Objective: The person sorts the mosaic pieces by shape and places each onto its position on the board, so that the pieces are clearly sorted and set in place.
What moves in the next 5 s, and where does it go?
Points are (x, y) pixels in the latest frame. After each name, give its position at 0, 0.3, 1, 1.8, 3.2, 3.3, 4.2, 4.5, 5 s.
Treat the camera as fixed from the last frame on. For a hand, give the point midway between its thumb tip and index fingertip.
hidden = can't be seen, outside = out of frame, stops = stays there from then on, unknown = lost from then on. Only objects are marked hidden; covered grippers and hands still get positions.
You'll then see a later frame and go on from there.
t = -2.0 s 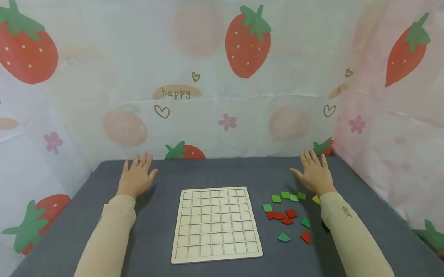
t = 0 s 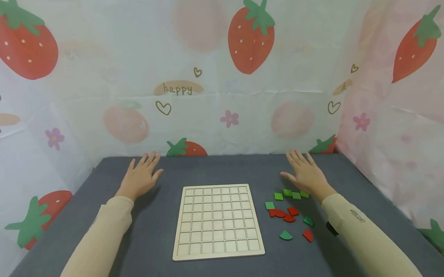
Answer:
left hand: (163, 161) (165, 163) (168, 169) (172, 175) (178, 190) (178, 192) (180, 204) (181, 207) (181, 208)
right hand: (277, 162) (275, 166) (270, 172) (267, 176) (266, 185) (266, 186) (265, 193) (266, 196) (266, 199)

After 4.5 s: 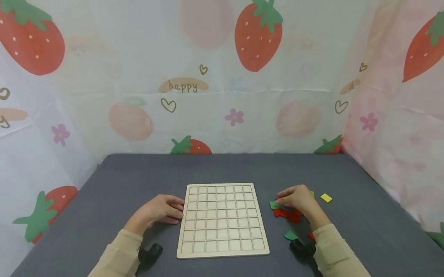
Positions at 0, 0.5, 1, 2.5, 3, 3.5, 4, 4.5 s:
light green square tile: (274, 205) (274, 205) (274, 206) (254, 199) (239, 197) (224, 197) (213, 198) (202, 200)
right hand: (270, 195) (270, 199) (270, 200) (251, 192) (238, 189) (224, 189) (213, 190) (203, 192)

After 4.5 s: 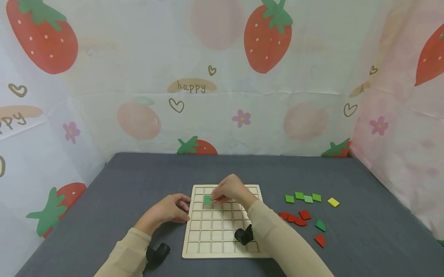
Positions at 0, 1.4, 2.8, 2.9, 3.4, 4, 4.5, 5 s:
light green square tile: (208, 200) (198, 204) stops
right hand: (209, 192) (200, 196) (226, 184) (231, 183) (250, 180) (267, 180) (278, 184) (284, 190)

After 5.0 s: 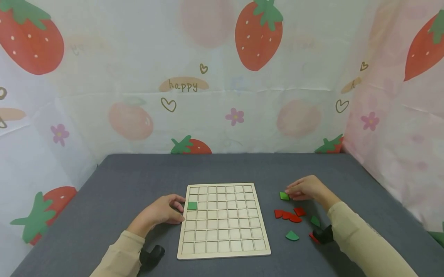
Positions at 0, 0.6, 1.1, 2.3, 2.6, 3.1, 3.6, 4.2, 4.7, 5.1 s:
green square tile: (284, 196) (285, 196) (284, 196) (263, 192) (253, 192) (238, 193) (226, 196) (214, 199) (206, 203) (204, 204)
right hand: (279, 187) (279, 191) (279, 192) (259, 186) (250, 185) (237, 186) (225, 189) (214, 193) (207, 195) (205, 197)

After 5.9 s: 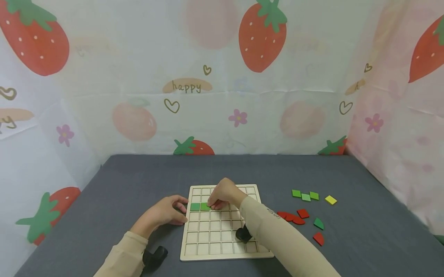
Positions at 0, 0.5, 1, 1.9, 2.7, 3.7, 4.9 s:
green square tile: (296, 193) (296, 193) (296, 193) (296, 193) (296, 193) (295, 193) (267, 192)
right hand: (207, 199) (211, 194) (235, 183) (268, 179) (286, 180) (289, 191) (263, 186)

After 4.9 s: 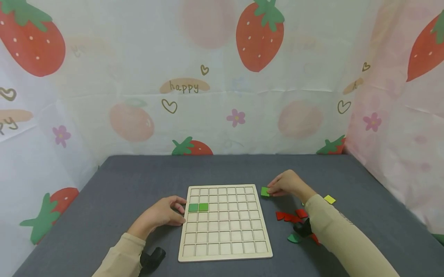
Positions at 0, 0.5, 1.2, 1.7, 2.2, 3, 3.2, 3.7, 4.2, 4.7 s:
green square tile: (266, 192) (249, 193) (230, 197) (220, 201) (215, 204) stops
right hand: (261, 186) (246, 187) (228, 191) (219, 194) (214, 197) (213, 198) (213, 199) (217, 193) (236, 183) (255, 179)

